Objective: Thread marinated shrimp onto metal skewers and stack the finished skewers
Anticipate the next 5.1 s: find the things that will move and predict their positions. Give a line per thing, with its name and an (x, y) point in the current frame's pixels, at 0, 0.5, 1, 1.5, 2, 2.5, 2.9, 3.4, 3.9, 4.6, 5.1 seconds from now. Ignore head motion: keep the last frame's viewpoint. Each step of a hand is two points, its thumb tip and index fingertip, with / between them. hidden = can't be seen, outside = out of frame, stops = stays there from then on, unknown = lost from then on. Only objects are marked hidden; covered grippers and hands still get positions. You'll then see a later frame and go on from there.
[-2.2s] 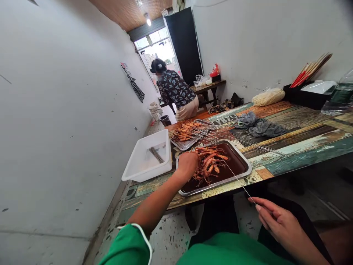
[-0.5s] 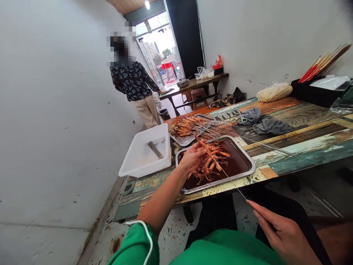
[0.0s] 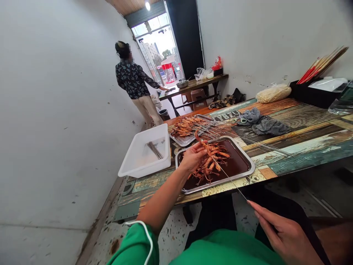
left hand: (209, 150)/(208, 142) (211, 150)/(209, 142) (213, 152)/(212, 146) (212, 153)/(211, 148) (213, 153)/(212, 149) (214, 154)/(212, 149) (213, 153)/(211, 149) (212, 151)/(211, 147) (214, 153)/(213, 148) stops
right hand: (258, 217)/(245, 202) (260, 216)/(246, 202) (258, 213)/(247, 204) (259, 215)/(249, 201) (258, 209)/(246, 204) unknown

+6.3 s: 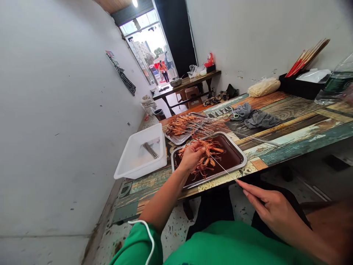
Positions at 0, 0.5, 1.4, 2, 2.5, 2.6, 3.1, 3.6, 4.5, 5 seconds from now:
right hand: (247, 195)/(236, 181) (249, 196)/(237, 183) (252, 199)/(240, 184) (249, 191)/(238, 182) (249, 187)/(237, 181) (247, 187)/(236, 182) (247, 193)/(238, 183) (250, 197)/(238, 183) (250, 189)/(238, 182) (246, 192)/(237, 183)

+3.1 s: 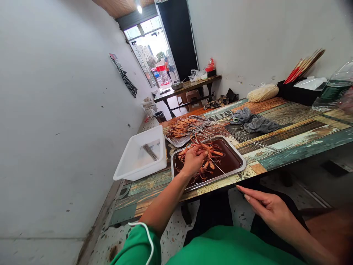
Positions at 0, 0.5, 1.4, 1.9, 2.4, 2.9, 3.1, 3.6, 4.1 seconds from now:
right hand: (246, 197)/(237, 186) (248, 201)/(237, 187) (248, 193)/(237, 186) (245, 196)/(236, 186) (241, 195)/(233, 187) (240, 190)/(229, 187) (243, 193)/(232, 187) (245, 194)/(234, 187) (246, 196)/(236, 188)

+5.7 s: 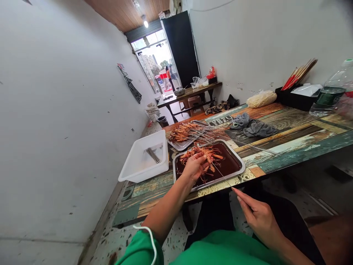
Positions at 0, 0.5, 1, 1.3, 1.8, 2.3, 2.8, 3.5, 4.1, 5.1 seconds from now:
right hand: (239, 200)/(231, 188) (240, 200)/(233, 189) (238, 194)/(228, 188) (238, 195)/(230, 188) (235, 199)/(228, 187) (242, 196)/(234, 187) (240, 193)/(234, 186) (245, 194)/(237, 189) (243, 187)/(233, 186) (235, 189)/(226, 179)

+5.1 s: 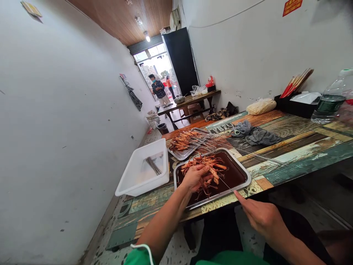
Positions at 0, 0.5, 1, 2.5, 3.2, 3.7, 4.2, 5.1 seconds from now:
thin metal skewer: (227, 185) (223, 185) (235, 166) (232, 171) (203, 141) (194, 138) hidden hidden
left hand: (210, 166)/(212, 167) (208, 166)/(210, 167) (204, 168)/(205, 163) (201, 168)/(203, 164) (202, 167)/(204, 166) (202, 167)/(204, 167) (200, 168)/(203, 164) (208, 174)/(207, 173)
right hand: (242, 205)/(232, 194) (234, 197)/(225, 194) (254, 183)/(246, 177) (246, 182)/(248, 184) (213, 143)/(214, 146) (197, 138)/(198, 135) unknown

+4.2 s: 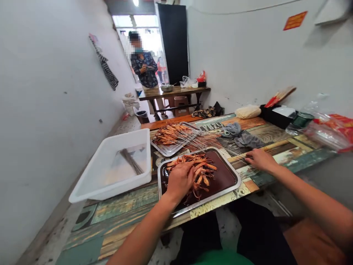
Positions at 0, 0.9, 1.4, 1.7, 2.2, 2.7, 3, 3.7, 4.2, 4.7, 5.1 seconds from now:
thin metal skewer: hidden hidden hidden (246, 156) (246, 156) (239, 158) (233, 159) (224, 192) (222, 193) (217, 199) (217, 200)
left hand: (193, 169)/(196, 164) (198, 175)/(197, 173) (197, 174)/(195, 175) (192, 168)/(191, 167) (186, 169)/(186, 169) (186, 171)/(188, 170) (186, 171)/(187, 172) (179, 176)/(181, 176) (178, 171)/(177, 173) (186, 163)/(186, 163) (188, 158)/(186, 160)

